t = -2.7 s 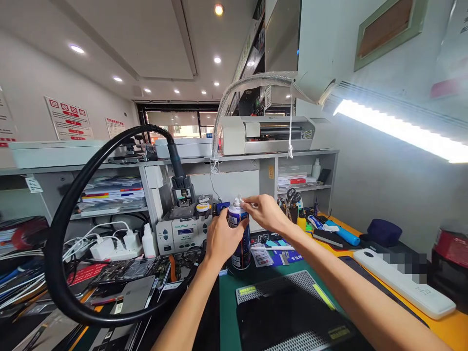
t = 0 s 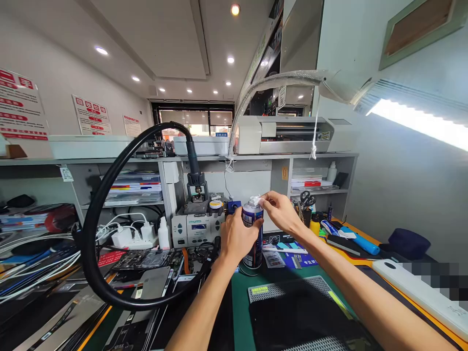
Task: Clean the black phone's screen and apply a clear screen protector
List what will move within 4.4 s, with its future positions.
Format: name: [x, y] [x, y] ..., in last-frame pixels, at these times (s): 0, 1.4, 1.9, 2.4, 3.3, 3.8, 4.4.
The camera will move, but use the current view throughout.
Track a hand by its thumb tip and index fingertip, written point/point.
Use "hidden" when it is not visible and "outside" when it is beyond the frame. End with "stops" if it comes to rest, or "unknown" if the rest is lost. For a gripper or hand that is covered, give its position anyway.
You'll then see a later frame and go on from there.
white cleaning wipe: [256, 201] [247, 200] [301, 238] [321, 295] [314, 306] [312, 306] [309, 310]
left hand: [260, 218]/[248, 214] [259, 218]/[247, 211] [259, 218]/[247, 209] [259, 239]/[250, 227] [266, 296]/[263, 294] [268, 342]/[266, 294] [266, 348]/[263, 300]
right hand: [257, 199]/[259, 204] [251, 207]/[250, 210] [307, 229]/[302, 240] [324, 277]/[321, 290] [327, 305]/[312, 308] outside/[304, 304] outside/[296, 307]

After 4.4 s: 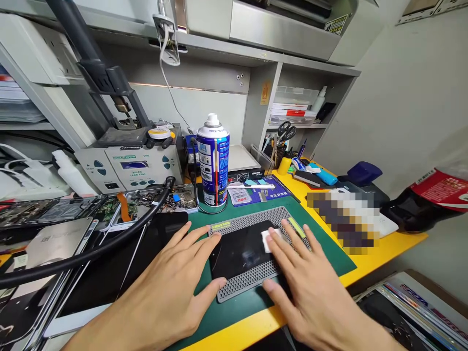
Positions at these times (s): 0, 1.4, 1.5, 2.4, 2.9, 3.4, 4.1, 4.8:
white cleaning wipe: [270, 240] [224, 241] [212, 251] [214, 251] [218, 263] [215, 271] [212, 263] [222, 273]
left hand: [221, 280]/[222, 237] [206, 277]/[213, 230] [201, 277]/[214, 231] [203, 276]/[207, 226] [213, 277]/[207, 225] [199, 288]/[211, 228] [182, 289]/[208, 231] [189, 273]/[216, 237]
right hand: [260, 291]/[257, 239] [220, 276]/[217, 240] [206, 293]/[201, 254] [206, 290]/[201, 253] [215, 304]/[204, 268] [211, 310]/[202, 271] [202, 308]/[204, 263] [209, 325]/[212, 272]

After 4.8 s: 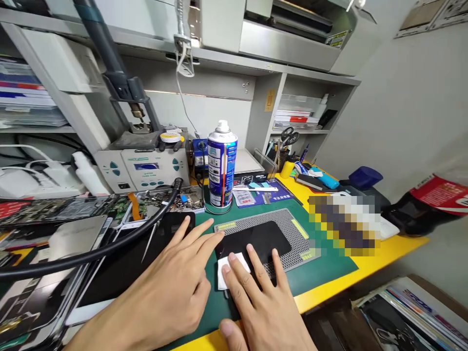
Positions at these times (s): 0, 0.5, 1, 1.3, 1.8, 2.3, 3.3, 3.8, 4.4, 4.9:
white cleaning wipe: [230, 270] [248, 264] [281, 248] [267, 245] [283, 238] [289, 241] [277, 219] [274, 219] [275, 220] [230, 234]
left hand: [199, 269]/[225, 235] [208, 270]/[228, 240] [204, 268]/[226, 240] [204, 269]/[225, 250] [228, 277]/[233, 243] [234, 275]/[236, 239] [235, 278]/[240, 250] [232, 272]/[237, 247] [233, 273]/[235, 248] [204, 270]/[219, 230]
right hand: [219, 318]/[221, 268] [234, 312]/[242, 260] [276, 283]/[271, 247] [253, 291]/[257, 251] [274, 280]/[275, 244] [288, 279]/[284, 244] [270, 247]/[267, 221] [269, 247]/[267, 220] [267, 246]/[266, 221] [213, 277]/[218, 235]

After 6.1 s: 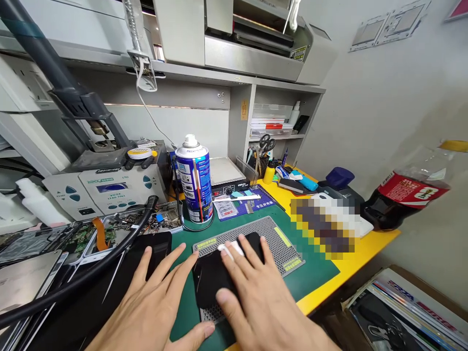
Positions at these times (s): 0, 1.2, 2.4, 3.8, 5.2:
black phone: [227, 268] [227, 268] [227, 268] [261, 288] [236, 289]
white cleaning wipe: [230, 249] [259, 238] [206, 288] [315, 258] [264, 256]
left hand: [199, 315]/[199, 257] [208, 318]/[200, 260] [193, 325]/[202, 271] [228, 314]/[237, 251] [224, 314]/[231, 268]
right hand: [219, 293]/[220, 251] [256, 273]/[252, 240] [196, 328]/[191, 296] [326, 290]/[310, 250] [269, 297]/[255, 259]

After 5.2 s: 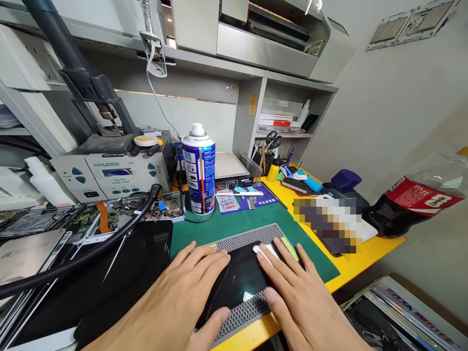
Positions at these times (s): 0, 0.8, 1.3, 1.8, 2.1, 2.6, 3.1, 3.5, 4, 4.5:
black phone: [235, 279] [234, 281] [235, 281] [235, 281] [238, 274] [240, 260] [233, 221] [220, 231] [226, 240] [220, 252]
white cleaning wipe: [264, 252] [223, 285] [275, 264] [291, 263] [269, 235] [250, 231] [261, 216] [251, 219] [232, 283] [223, 232]
left hand: [221, 304]/[230, 260] [193, 314]/[212, 265] unknown
right hand: [266, 291]/[254, 254] outside/[212, 299] [289, 313]/[275, 265] [310, 298]/[296, 259] [274, 307]/[268, 239] [263, 282]/[252, 235] [241, 250]/[251, 207] [259, 250]/[250, 214] outside/[234, 290] [258, 286]/[225, 241]

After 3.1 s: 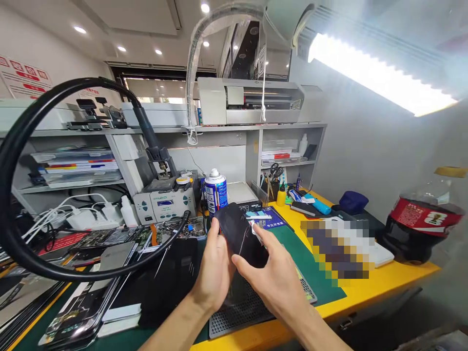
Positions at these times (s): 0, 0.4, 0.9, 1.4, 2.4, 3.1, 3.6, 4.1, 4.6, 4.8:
black phone: [240, 237] [230, 246] [234, 253] [230, 261] [227, 265] [226, 246] [217, 245] [218, 250] [215, 244] [212, 243]
white cleaning wipe: [257, 231] [248, 232] [236, 281] [230, 242] [221, 231] [205, 277] [212, 279] [241, 270] [218, 284] [219, 281]
left hand: [220, 221]/[239, 215] [215, 214]/[243, 219] [224, 219]/[256, 235] [223, 221]/[249, 234] [222, 221]/[233, 234] [218, 223]/[240, 232] [200, 223]/[227, 225] [200, 225]/[228, 226] [194, 223]/[225, 222] [192, 224]/[224, 222]
right hand: [242, 255]/[251, 225] [251, 253]/[248, 229] [265, 339]/[236, 283] [255, 284]/[231, 248] [240, 288]/[219, 249] [227, 335]/[203, 285] [209, 346]/[206, 286] [242, 322]/[235, 275] [216, 348]/[213, 288] [211, 339]/[210, 287]

